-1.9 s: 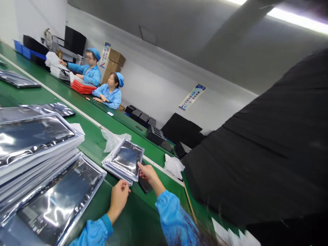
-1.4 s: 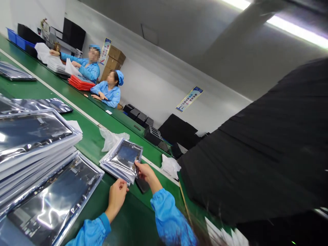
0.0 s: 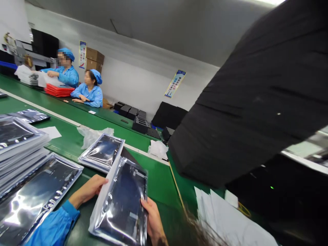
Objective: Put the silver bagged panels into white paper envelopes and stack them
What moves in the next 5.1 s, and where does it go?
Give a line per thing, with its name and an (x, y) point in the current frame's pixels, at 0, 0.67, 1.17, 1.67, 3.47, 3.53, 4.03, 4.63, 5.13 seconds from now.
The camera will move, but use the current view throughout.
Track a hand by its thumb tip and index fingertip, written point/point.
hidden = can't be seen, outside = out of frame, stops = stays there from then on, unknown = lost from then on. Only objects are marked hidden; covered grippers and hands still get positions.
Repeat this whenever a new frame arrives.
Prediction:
silver bagged panel: (125, 202) (157, 194) (154, 197) (148, 220) hidden hidden (164, 202) (169, 209) (164, 200)
white paper envelope: (102, 197) (110, 208) (112, 213) (110, 223) (115, 202) (115, 195) (157, 167) (158, 180) (160, 168)
left hand: (110, 180)/(105, 186) (130, 198)/(126, 198) (127, 195)/(125, 197) (128, 192)/(125, 192) (135, 184)/(131, 200) (138, 190)/(135, 206) (140, 176)/(134, 172) (150, 199)/(146, 204) (144, 182)/(143, 181)
right hand: (140, 198)/(139, 201) (164, 195)/(164, 197) (159, 199)/(162, 202) (154, 215)/(154, 215) unknown

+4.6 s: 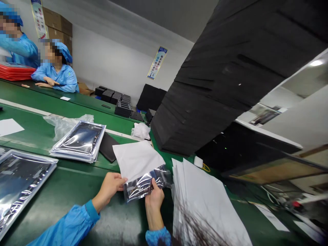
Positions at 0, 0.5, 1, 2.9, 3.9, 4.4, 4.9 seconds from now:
silver bagged panel: (147, 182) (141, 176) (149, 178) (140, 201) (138, 205) (136, 205) (136, 209)
white paper envelope: (137, 159) (139, 148) (144, 153) (103, 200) (97, 212) (95, 215) (96, 219)
left hand: (130, 178)/(127, 182) (123, 164)/(123, 163) (131, 177)/(128, 180) (104, 155)/(103, 150) (106, 181)/(103, 179) (109, 182)/(107, 181) (111, 186)/(107, 180)
right hand: (153, 176)/(154, 178) (140, 176)/(141, 172) (146, 175)/(147, 175) (136, 201)/(139, 197) (141, 188)/(141, 197) (139, 190)/(139, 197) (140, 196)/(140, 196)

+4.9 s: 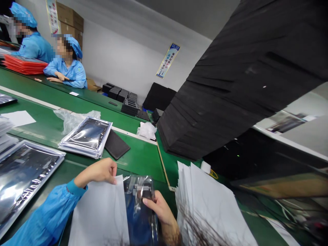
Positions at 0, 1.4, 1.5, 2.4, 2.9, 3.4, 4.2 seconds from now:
silver bagged panel: (139, 208) (139, 211) (139, 212) (139, 215) (140, 212) (139, 216) (131, 224)
white paper envelope: (100, 213) (96, 214) (95, 214) (100, 219) (101, 215) (102, 217) (102, 222)
left hand: (116, 184)/(112, 177) (114, 186)/(112, 183) (114, 187)/(112, 184) (120, 194)/(117, 191) (121, 192)/(116, 192) (126, 194)/(124, 193) (130, 193)/(128, 193)

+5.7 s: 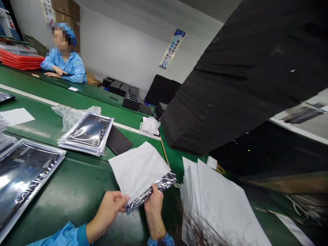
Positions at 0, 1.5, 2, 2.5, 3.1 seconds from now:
silver bagged panel: (151, 192) (154, 191) (146, 204) (144, 207) (140, 211)
white paper envelope: (138, 171) (123, 193) (114, 211) (111, 211) (107, 216)
left hand: (133, 197)/(130, 207) (124, 169)/(121, 164) (121, 176)/(111, 182) (119, 183)/(115, 183) (123, 188)/(119, 187)
right hand: (150, 180)/(151, 179) (146, 190)/(147, 185) (138, 205)/(140, 197) unknown

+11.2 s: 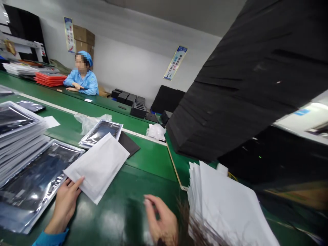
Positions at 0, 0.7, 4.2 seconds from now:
white paper envelope: (98, 167) (112, 193) (129, 213)
left hand: (86, 176)/(82, 172) (91, 192)/(94, 192) (111, 205)/(112, 209)
right hand: (135, 198)/(135, 195) (147, 179)/(143, 178) (154, 189)/(132, 189)

